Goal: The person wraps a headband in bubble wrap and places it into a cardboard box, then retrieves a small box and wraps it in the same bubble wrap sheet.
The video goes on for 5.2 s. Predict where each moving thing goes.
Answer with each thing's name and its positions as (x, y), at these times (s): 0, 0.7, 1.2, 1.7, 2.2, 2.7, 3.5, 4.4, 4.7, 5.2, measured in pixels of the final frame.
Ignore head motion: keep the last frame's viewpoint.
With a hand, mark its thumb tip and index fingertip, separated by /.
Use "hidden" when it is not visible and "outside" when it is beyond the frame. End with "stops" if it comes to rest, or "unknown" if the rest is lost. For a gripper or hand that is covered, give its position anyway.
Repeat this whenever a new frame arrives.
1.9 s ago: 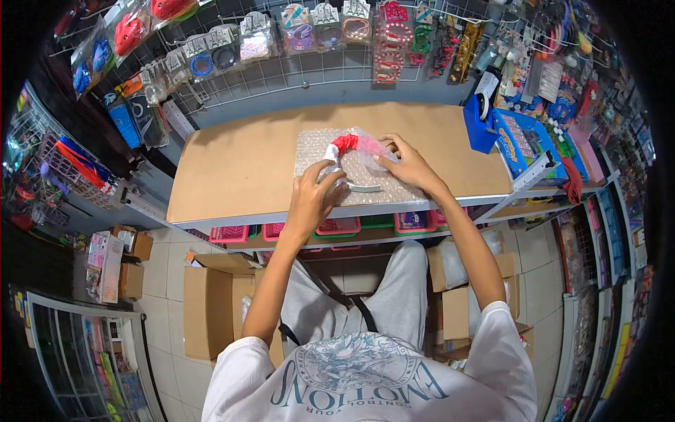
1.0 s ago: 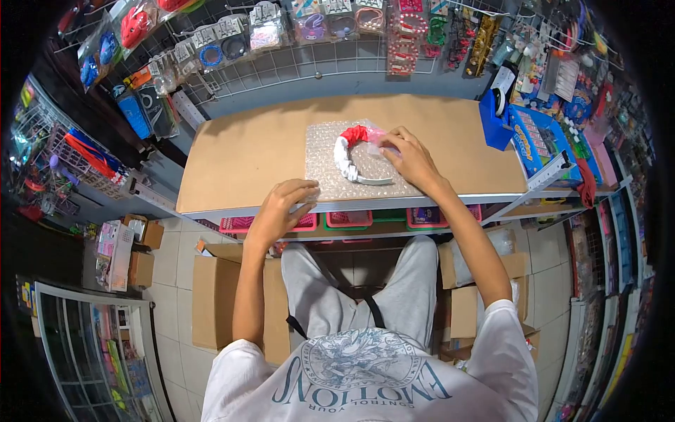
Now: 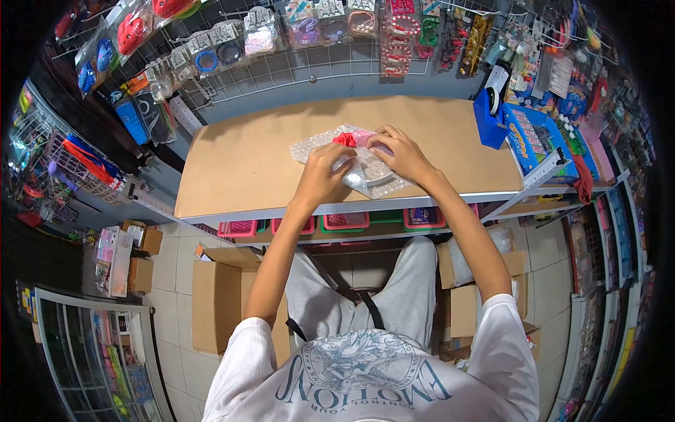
red and white ruffled headband: (353, 146) (359, 153) (364, 156) (369, 154) (370, 154) (360, 152) (372, 151) (371, 145) (448, 163) (517, 360)
bubble wrap sheet: (359, 161) (368, 173) (374, 180) (371, 173) (373, 173) (362, 170) (378, 177) (361, 183) (370, 187) (395, 165)
left hand: (353, 163)/(352, 148) (351, 214)/(350, 174) (355, 208)/(357, 185) (330, 193)/(318, 166) (319, 195)/(313, 176) (303, 176)/(291, 166) (341, 190)/(346, 167) (299, 188)/(299, 186) (302, 186)/(300, 179) (333, 180)/(339, 164)
right hand: (374, 152)/(372, 147) (386, 162)/(383, 157) (400, 170)/(387, 166) (410, 165)/(405, 137) (400, 165)/(401, 148) (390, 155)/(394, 148) (390, 154)/(393, 151) (400, 152)/(402, 143) (465, 193)/(471, 183) (503, 380)/(504, 380)

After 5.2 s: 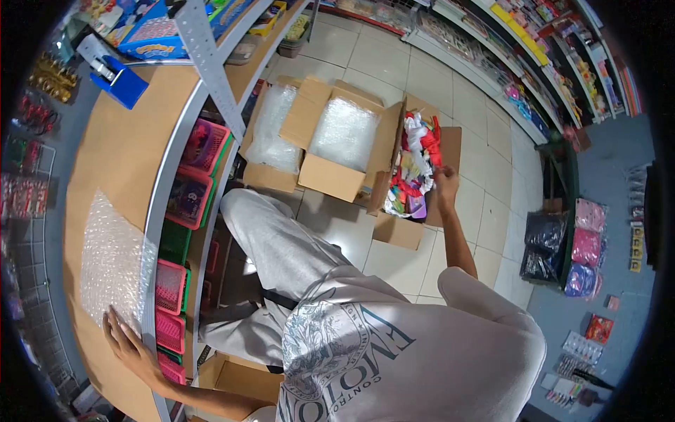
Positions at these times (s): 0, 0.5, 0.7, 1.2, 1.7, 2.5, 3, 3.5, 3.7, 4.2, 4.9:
bunch of red and white headbands with tags: (409, 174) (409, 174) (409, 174) (409, 174) (409, 174) (412, 178) (419, 162) (410, 167) (413, 167) (429, 159) (420, 150)
right hand: (437, 168)/(438, 165) (437, 165)/(440, 163) (427, 196)/(431, 188) (406, 199)/(426, 192) (403, 200)/(421, 187) (408, 211)/(407, 193) (436, 157)/(428, 149) (421, 164)/(416, 153) (423, 173)/(418, 166) (457, 155)/(448, 151) (438, 146)/(438, 146)

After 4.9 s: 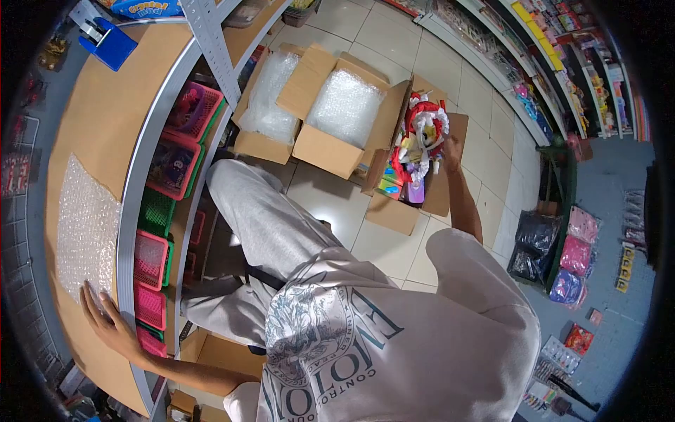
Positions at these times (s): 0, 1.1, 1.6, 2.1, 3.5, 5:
right hand: (442, 133)/(442, 133) (392, 191)/(411, 189) (393, 192)/(402, 191) (378, 148)/(380, 149) (394, 196)/(401, 200) (391, 192)/(395, 195)

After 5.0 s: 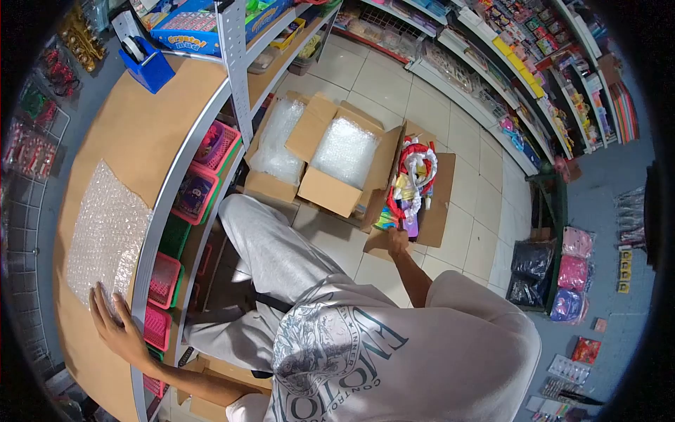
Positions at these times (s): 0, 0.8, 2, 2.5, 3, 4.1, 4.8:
bubble wrap sheet: (107, 234) (107, 234) (104, 241) (104, 257) (104, 259) (111, 258) (117, 248)
small rainbow-colored box: (386, 219) (385, 219) (188, 200) (84, 254) (85, 248) (87, 251) (84, 260)
left hand: (112, 297)/(97, 284) (112, 297)/(97, 284) (114, 302)/(98, 293) (118, 307)/(104, 295) (120, 310)/(102, 301) (110, 310)/(87, 301) (99, 277)/(75, 261)
right hand: (388, 229)/(391, 232) (388, 220)/(389, 225) (226, 195)/(205, 174) (100, 249)/(81, 221) (97, 246)/(81, 215) (107, 240)/(83, 215) (116, 184)/(120, 156)

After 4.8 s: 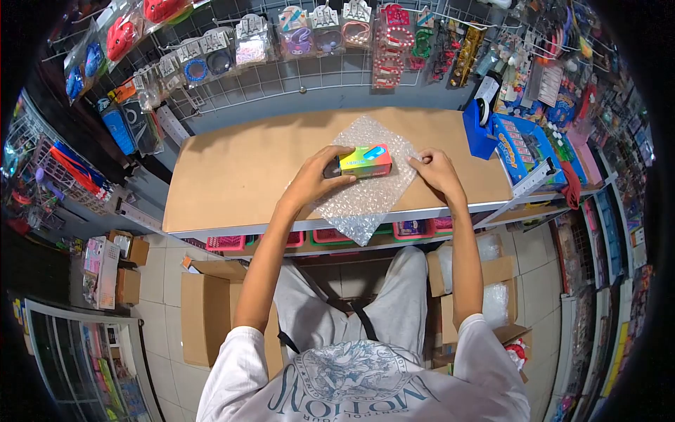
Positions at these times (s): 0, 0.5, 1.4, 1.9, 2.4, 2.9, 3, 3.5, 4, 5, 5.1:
bubble wrap sheet: (365, 184) (362, 184) (359, 185) (351, 184) (362, 180) (366, 178) (366, 179) (359, 182) (353, 189) (372, 179) (373, 179)
left hand: (354, 180)/(350, 149) (354, 181)/(351, 151) (339, 174)/(319, 140) (305, 181)/(295, 180) (328, 150)/(314, 155) (357, 161)/(349, 147) (352, 166)/(349, 148) (324, 177)/(304, 159) (305, 182)/(285, 172) (371, 174)/(366, 159) (370, 176)/(368, 161)
right hand: (410, 163)/(423, 153) (394, 147)/(416, 122) (370, 172)/(369, 157) (370, 172)/(367, 158) (372, 172)/(368, 158) (375, 174)/(374, 156) (373, 175)/(376, 152) (372, 175)/(375, 139) (374, 182)/(364, 149) (379, 167)/(387, 126) (386, 159)/(395, 129)

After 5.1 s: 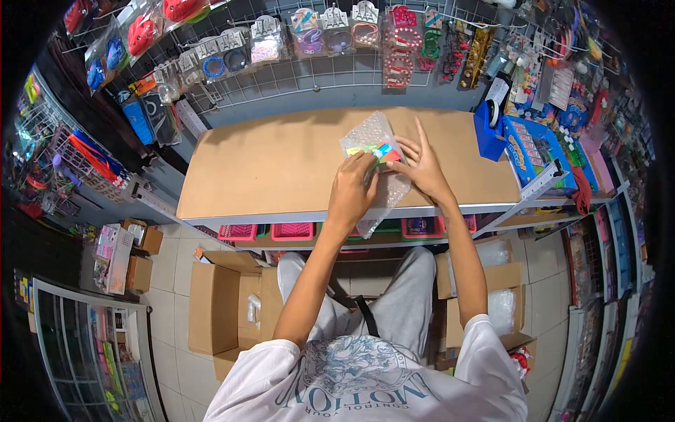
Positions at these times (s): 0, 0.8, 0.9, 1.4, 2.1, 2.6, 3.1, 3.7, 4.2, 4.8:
bubble wrap sheet: (381, 175) (374, 175) (374, 175) (373, 176) (374, 175) (372, 173) (375, 173) (376, 163) (379, 160) (376, 153)
left hand: (376, 171)/(374, 156) (364, 172)/(372, 157) (357, 174)/(370, 156) (364, 168)/(380, 148) (345, 176)/(378, 161) (341, 178)/(376, 162) (343, 178)/(379, 162) (353, 180)/(381, 160) (360, 179)/(379, 161) (362, 181)/(381, 160)
right hand: (392, 156)/(404, 127) (390, 170)/(386, 154) (389, 171)/(385, 155) (387, 172)/(386, 155) (379, 228)/(367, 212) (381, 218)/(375, 204) (410, 178)/(405, 172) (404, 192)/(397, 176) (404, 190)/(401, 173) (376, 183)/(380, 172)

